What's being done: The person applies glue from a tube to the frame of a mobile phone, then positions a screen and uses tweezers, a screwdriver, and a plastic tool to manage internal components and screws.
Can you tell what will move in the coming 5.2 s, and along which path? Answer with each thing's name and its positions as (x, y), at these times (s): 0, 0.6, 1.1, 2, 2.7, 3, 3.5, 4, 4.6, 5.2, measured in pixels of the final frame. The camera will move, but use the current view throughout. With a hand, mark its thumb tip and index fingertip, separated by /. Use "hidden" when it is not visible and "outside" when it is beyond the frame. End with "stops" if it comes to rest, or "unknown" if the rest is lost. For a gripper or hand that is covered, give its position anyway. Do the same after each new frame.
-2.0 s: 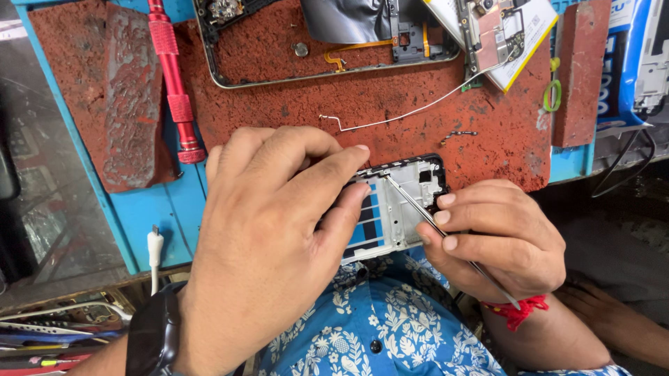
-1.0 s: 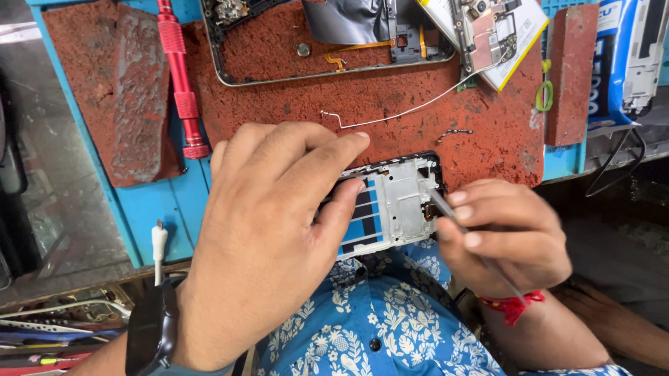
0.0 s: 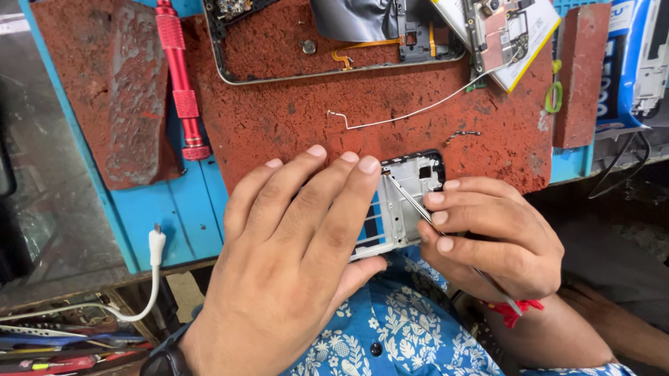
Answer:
phone screen assembly with white and blue midframe: (368, 214) (368, 205) (355, 219) (389, 250) (392, 265) (374, 260) (368, 269) (335, 230) (362, 233) (366, 234)
metal tweezers: (455, 243) (447, 238) (523, 239) (530, 260) (514, 290) (516, 295) (494, 287) (515, 266) (540, 346) (517, 330)
left hand: (381, 273)/(368, 164) (377, 265)/(362, 152) (359, 270)/(346, 171) (391, 279)/(375, 247) (397, 290)/(381, 279) (382, 314)/(388, 284) (375, 292)/(395, 285) (357, 265)/(390, 278) (356, 260)/(389, 272) (366, 263)/(397, 270)
right hand: (416, 227)/(443, 240) (413, 227)/(440, 232) (483, 222)/(499, 216) (436, 248)/(463, 223) (419, 271)/(440, 249) (422, 270)/(438, 252) (426, 275)/(420, 266) (426, 251)/(437, 237) (457, 301)/(521, 320) (447, 294)/(501, 306)

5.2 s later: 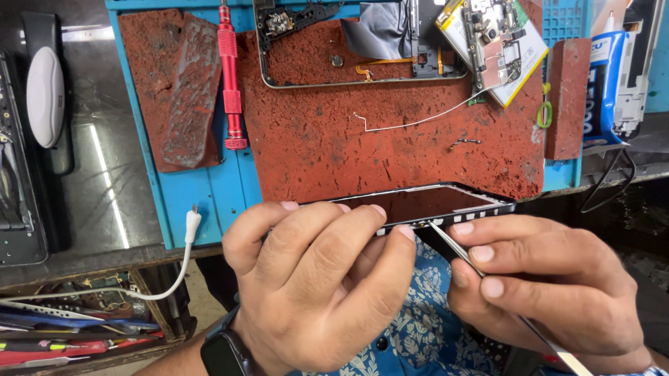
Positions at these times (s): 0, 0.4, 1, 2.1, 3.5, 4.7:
metal tweezers: (509, 299) (507, 300) (506, 299) (515, 338) (516, 306) (501, 308)
left hand: (381, 233)/(407, 235) (392, 237)/(414, 232) (390, 258)/(416, 238) (396, 252)/(413, 227) (393, 259)/(414, 229) (401, 261)/(416, 230)
right hand: (448, 275)/(495, 275) (444, 280)/(488, 282) (437, 278)/(481, 280) (456, 247)/(467, 249) (445, 266)/(490, 263) (435, 274)/(465, 272)

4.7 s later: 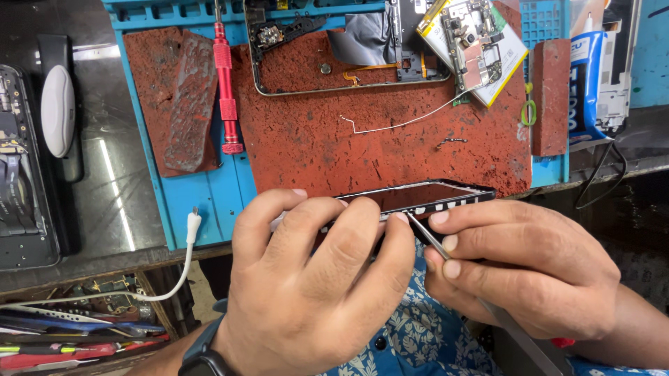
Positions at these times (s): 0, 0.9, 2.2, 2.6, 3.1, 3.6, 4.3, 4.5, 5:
phone screen assembly with white and blue midframe: (376, 202) (385, 190) (362, 200) (359, 199) (359, 199) (358, 198) (356, 197) (352, 197) (345, 205)
metal tweezers: (486, 298) outside (503, 254) (500, 251) (501, 250) (545, 240) (555, 169) (522, 156) (527, 141)
left hand: (388, 254)/(400, 223) (357, 195)/(380, 160) (388, 262)/(365, 131) (373, 253)/(360, 127) (372, 255)/(361, 130) (370, 251)/(357, 127) (368, 256)/(344, 147) (357, 249)/(334, 145) (348, 260)/(316, 156)
right hand: (424, 268)/(450, 263) outside (447, 248)/(470, 244) (447, 244)/(469, 242) (447, 245)/(470, 245) (478, 230)/(498, 230) (513, 173)/(515, 160) (480, 158)/(485, 149) (488, 148)/(487, 159)

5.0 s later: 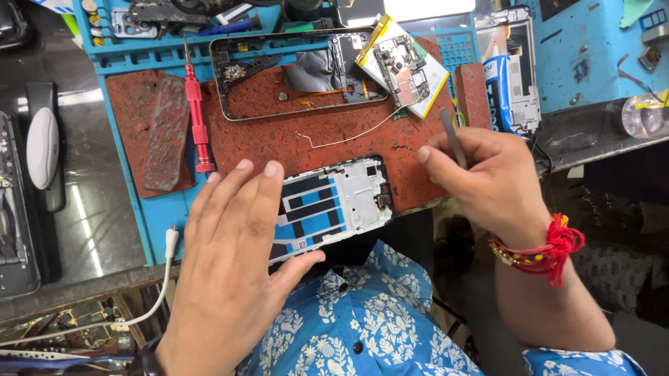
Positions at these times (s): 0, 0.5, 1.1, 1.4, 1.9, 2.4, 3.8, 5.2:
phone screen assembly with white and blue midframe: (308, 210) (325, 192) stops
metal tweezers: (456, 144) (461, 240) (410, 270) (428, 261) (421, 255) (434, 233) (462, 197) (461, 201)
small black button flex strip: hidden hidden (367, 262) (369, 270) (374, 271) (386, 249) hidden hidden
left hand: (316, 258)/(275, 165) (373, 268)/(322, 200) (363, 282)/(364, 271) (368, 289)/(364, 284) (375, 286)/(365, 274) (368, 274)/(365, 251) (337, 247)/(350, 219) (336, 243)/(350, 220)
right hand: (426, 153)/(429, 163) (446, 224)/(435, 225) (380, 277)/(377, 275) (393, 265)/(389, 257) (388, 270)/(392, 265) (403, 245)/(398, 238) (429, 209)/(452, 199) (425, 213)/(447, 203)

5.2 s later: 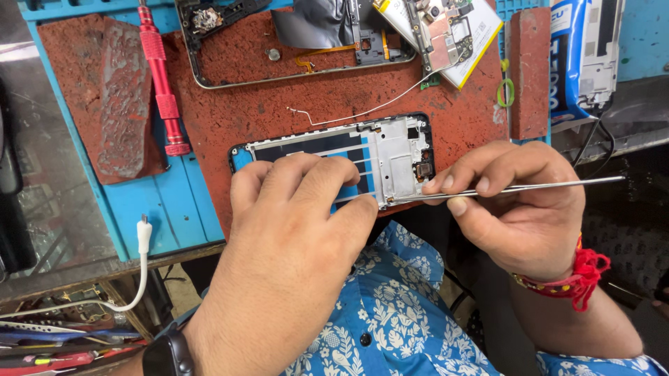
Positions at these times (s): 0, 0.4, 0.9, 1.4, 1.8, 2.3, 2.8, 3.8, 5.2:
metal tweezers: (507, 189) (508, 189) (508, 191) (508, 188) (508, 186) (511, 189) (510, 192) (509, 190) (453, 238)
left hand: (347, 235)/(366, 207) (347, 237)/(364, 207) (348, 238)/(363, 206) (357, 233)/(364, 202) (353, 229)/(363, 201) (359, 229)/(363, 203) (365, 228)/(364, 204) (365, 227)/(364, 200) (355, 248)/(364, 199)
right hand: (457, 199)/(489, 190) (457, 198)/(490, 191) (457, 197)/(489, 192) (457, 196)/(490, 186) (456, 197)/(490, 185) (456, 200)/(491, 187) (454, 199)/(488, 189) (456, 197)/(489, 188) (418, 211)/(421, 192)

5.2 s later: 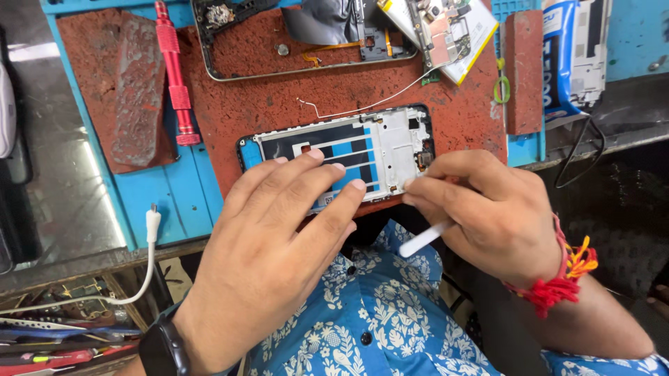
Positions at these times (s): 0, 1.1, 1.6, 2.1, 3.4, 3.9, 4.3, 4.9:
phone screen assembly with white and blue midframe: (337, 162) (341, 149) (354, 146) (354, 141) (377, 142) (368, 141) (363, 153) (336, 173)
metal tweezers: (444, 228) (480, 223) (454, 218) (443, 219) (479, 198) (463, 202) (460, 224) (433, 251)
left hand: (350, 235)/(358, 184) (348, 213)/(389, 153) (349, 203)/(385, 154) (352, 200)/(377, 155) (348, 199)/(375, 158) (355, 200)/(376, 154) (355, 216)/(375, 175) (330, 239)/(352, 210)
right hand: (411, 204)/(413, 184) (419, 187)/(416, 167) (424, 179)/(411, 158) (440, 162)/(407, 159) (423, 157)/(434, 140) (423, 169)/(409, 153) (429, 186)/(409, 170) (404, 210)/(404, 206)

